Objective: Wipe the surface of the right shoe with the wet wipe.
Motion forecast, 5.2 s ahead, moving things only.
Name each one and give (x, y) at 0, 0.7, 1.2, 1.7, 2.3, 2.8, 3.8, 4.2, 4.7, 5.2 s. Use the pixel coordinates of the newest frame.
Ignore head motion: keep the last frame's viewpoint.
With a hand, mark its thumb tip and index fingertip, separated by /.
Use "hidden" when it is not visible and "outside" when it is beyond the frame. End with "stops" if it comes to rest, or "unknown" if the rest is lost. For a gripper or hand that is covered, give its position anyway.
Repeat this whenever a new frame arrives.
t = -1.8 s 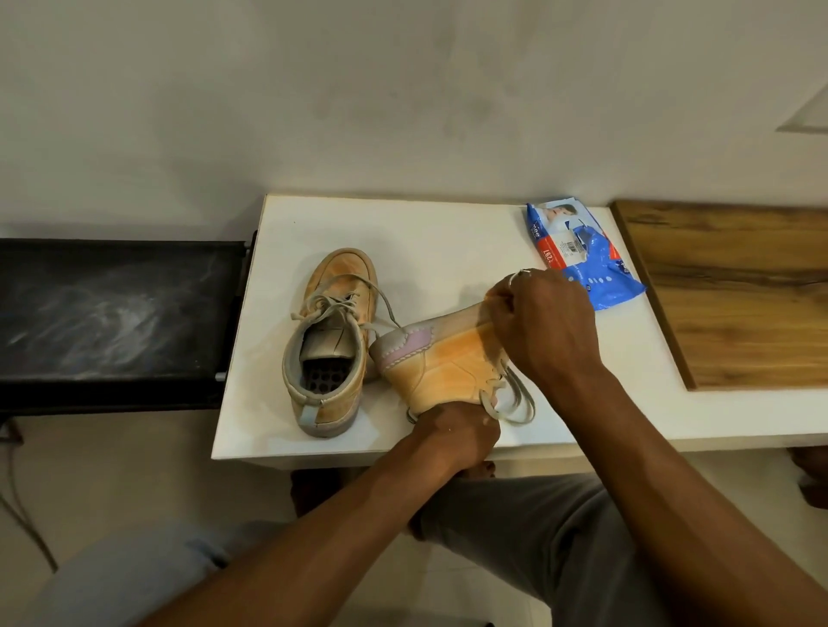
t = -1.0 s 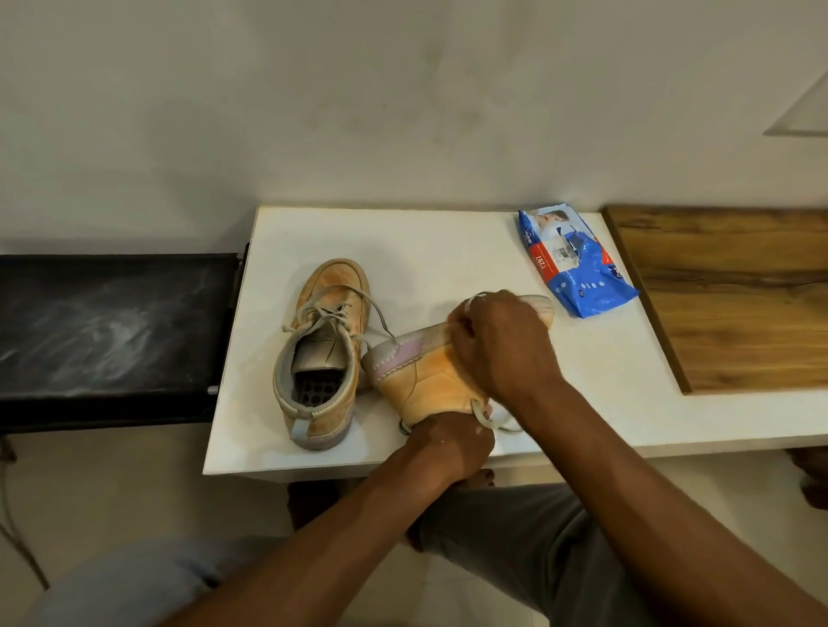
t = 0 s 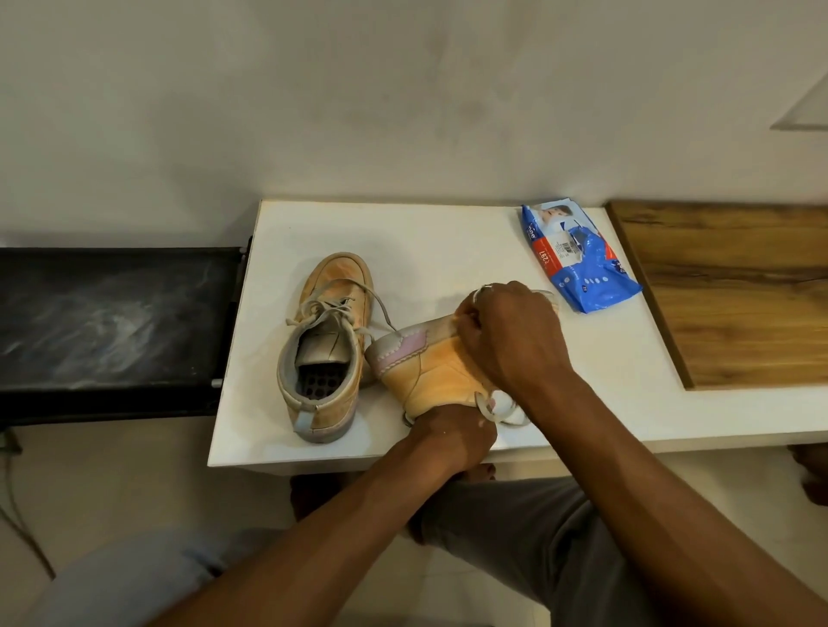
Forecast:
tan lace-up sneaker: (448, 365) (453, 362) (451, 362) (446, 363) (443, 360) (441, 360) (436, 364) stops
left hand: (476, 425)/(472, 401) (471, 423)/(474, 395) (476, 417)/(474, 392) (484, 435)/(475, 415) (487, 418)/(476, 410) (473, 414)/(457, 422) (478, 415)/(463, 409) (498, 436)/(474, 399) (465, 423)/(464, 400) (469, 421)/(460, 412)
right hand: (462, 306)/(468, 310) (478, 299)/(480, 304) (472, 303)/(472, 305) (450, 320)/(441, 318) (443, 326)/(434, 323) (446, 332)/(437, 325) (447, 352)/(438, 347) (438, 371)/(431, 358) (450, 374)/(442, 358) (450, 357)/(444, 348)

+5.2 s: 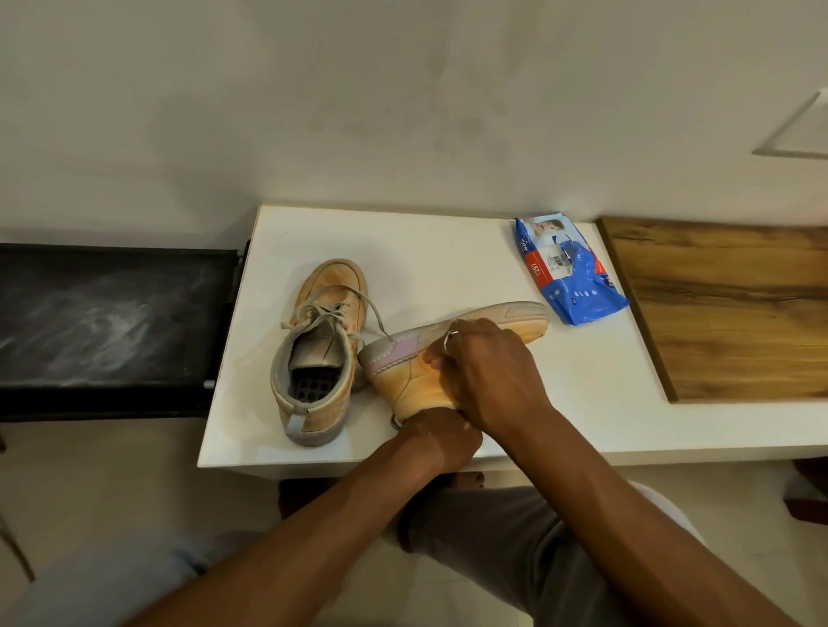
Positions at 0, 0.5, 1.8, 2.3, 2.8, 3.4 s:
tan lace-up sneaker: (424, 374) (420, 376) (454, 335) (469, 323) (479, 335) (453, 345)
small orange-stained wet wipe: hidden hidden (525, 295) (523, 283) (509, 276) (454, 312)
left hand: (459, 428)/(450, 420) (475, 423)/(463, 420) (481, 358)/(464, 342) (481, 350)/(474, 362) (489, 356)/(500, 351) (474, 353)/(491, 356)
right hand: (441, 364)/(435, 356) (428, 364)/(425, 355) (529, 297)/(531, 291) (533, 284)/(530, 279) (517, 272)/(517, 262) (468, 308)/(459, 300)

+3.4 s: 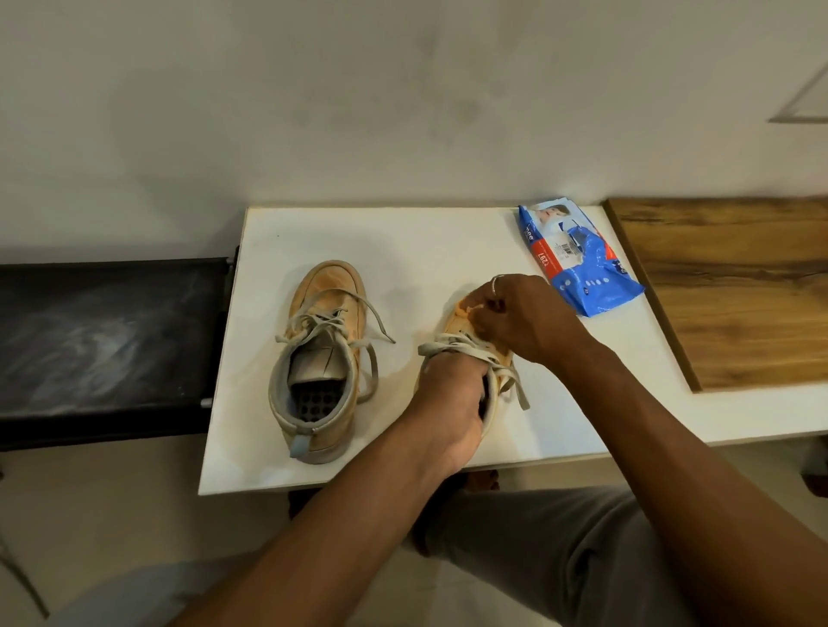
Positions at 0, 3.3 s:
small orange-stained wet wipe: (462, 312) (471, 298)
right hand: (476, 307)/(465, 299) (478, 298)/(480, 282)

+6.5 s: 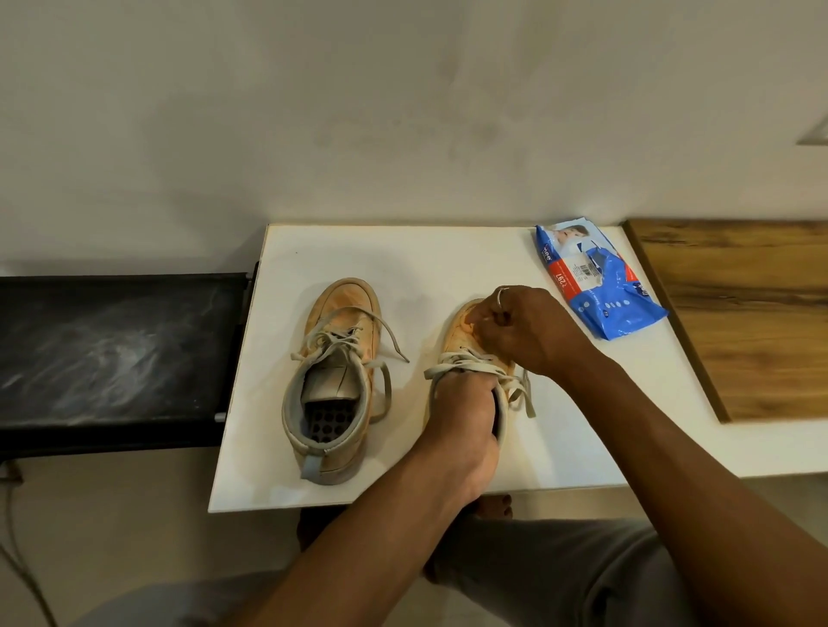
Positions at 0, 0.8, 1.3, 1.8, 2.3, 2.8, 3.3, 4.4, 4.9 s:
tan lace-up sneaker: (467, 365) (469, 364) (467, 365) (467, 364) (466, 366) (463, 368) (452, 375) hidden (454, 388)
small orange-stained wet wipe: (467, 324) (478, 311) (461, 326) (478, 315) (458, 327) (486, 283) (481, 301) (479, 350) hidden
left hand: (499, 368)/(503, 364) (493, 372)/(503, 369) (492, 366)/(505, 363) (488, 364)/(502, 366) (493, 370)/(508, 368) (512, 424)/(520, 409) (545, 445)/(477, 388) unknown
right hand: (476, 320)/(467, 323) (487, 306)/(483, 301) (474, 323)/(468, 323) (484, 310)/(482, 307) (470, 325)/(468, 330) (502, 275)/(488, 271) (496, 291)/(484, 292) (502, 350)/(491, 343) (478, 379)/(459, 375)

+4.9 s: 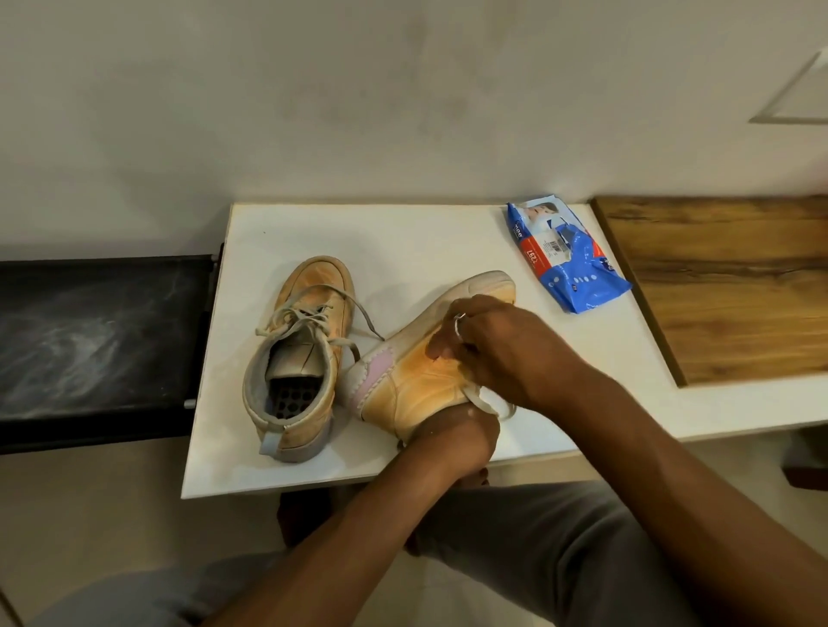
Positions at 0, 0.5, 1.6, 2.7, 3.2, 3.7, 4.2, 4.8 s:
tan lace-up sneaker: (430, 365) (428, 373) (430, 363) (437, 317) (424, 323) stops
small orange-stained wet wipe: hidden hidden (455, 329) (494, 268) (435, 297) (424, 293) (416, 282) (419, 285)
left hand: (472, 411)/(469, 415) (473, 413)/(467, 420) (478, 409)/(468, 420) (464, 361)/(467, 367) (451, 340)/(464, 332) (450, 337)/(463, 324) stops
right hand: (453, 353)/(434, 350) (442, 361)/(421, 360) (480, 317)/(461, 314) (502, 268)/(491, 258) (440, 297)/(437, 288) (433, 291)/(433, 288) (426, 275)/(429, 277) (424, 275)/(434, 276)

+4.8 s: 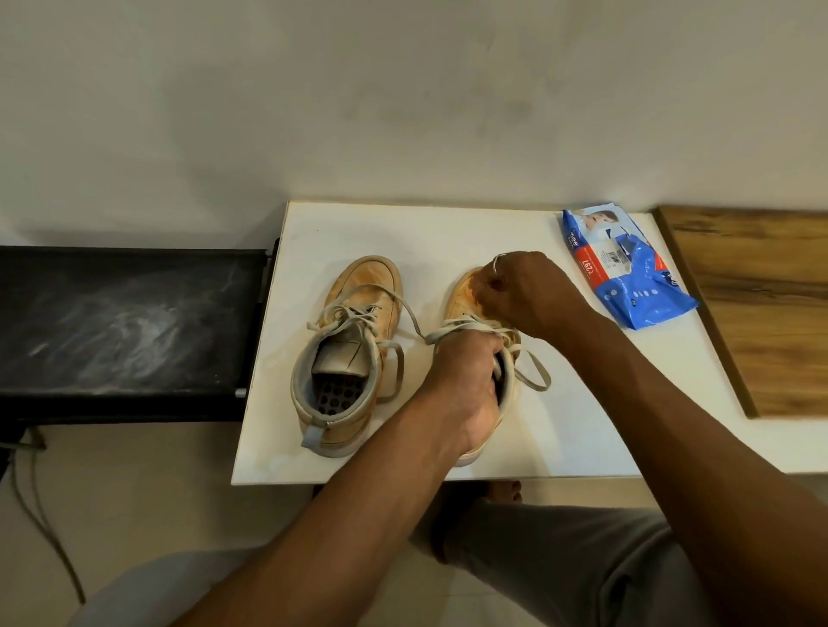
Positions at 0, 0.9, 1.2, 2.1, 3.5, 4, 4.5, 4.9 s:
small orange-stained wet wipe: (470, 291) (475, 298) (474, 280) hidden hidden hidden hidden (462, 268)
left hand: (502, 347)/(515, 334) (502, 348)/(513, 330) (498, 345)/(511, 332) (495, 344)/(510, 335) (493, 343)/(501, 329) stops
right hand: (476, 281)/(485, 282) (480, 294)/(494, 293) (481, 274)/(481, 271) (465, 271)/(447, 281) (463, 279)/(445, 285) (488, 263)/(485, 254) (499, 279)/(502, 278) (474, 260)/(464, 260)

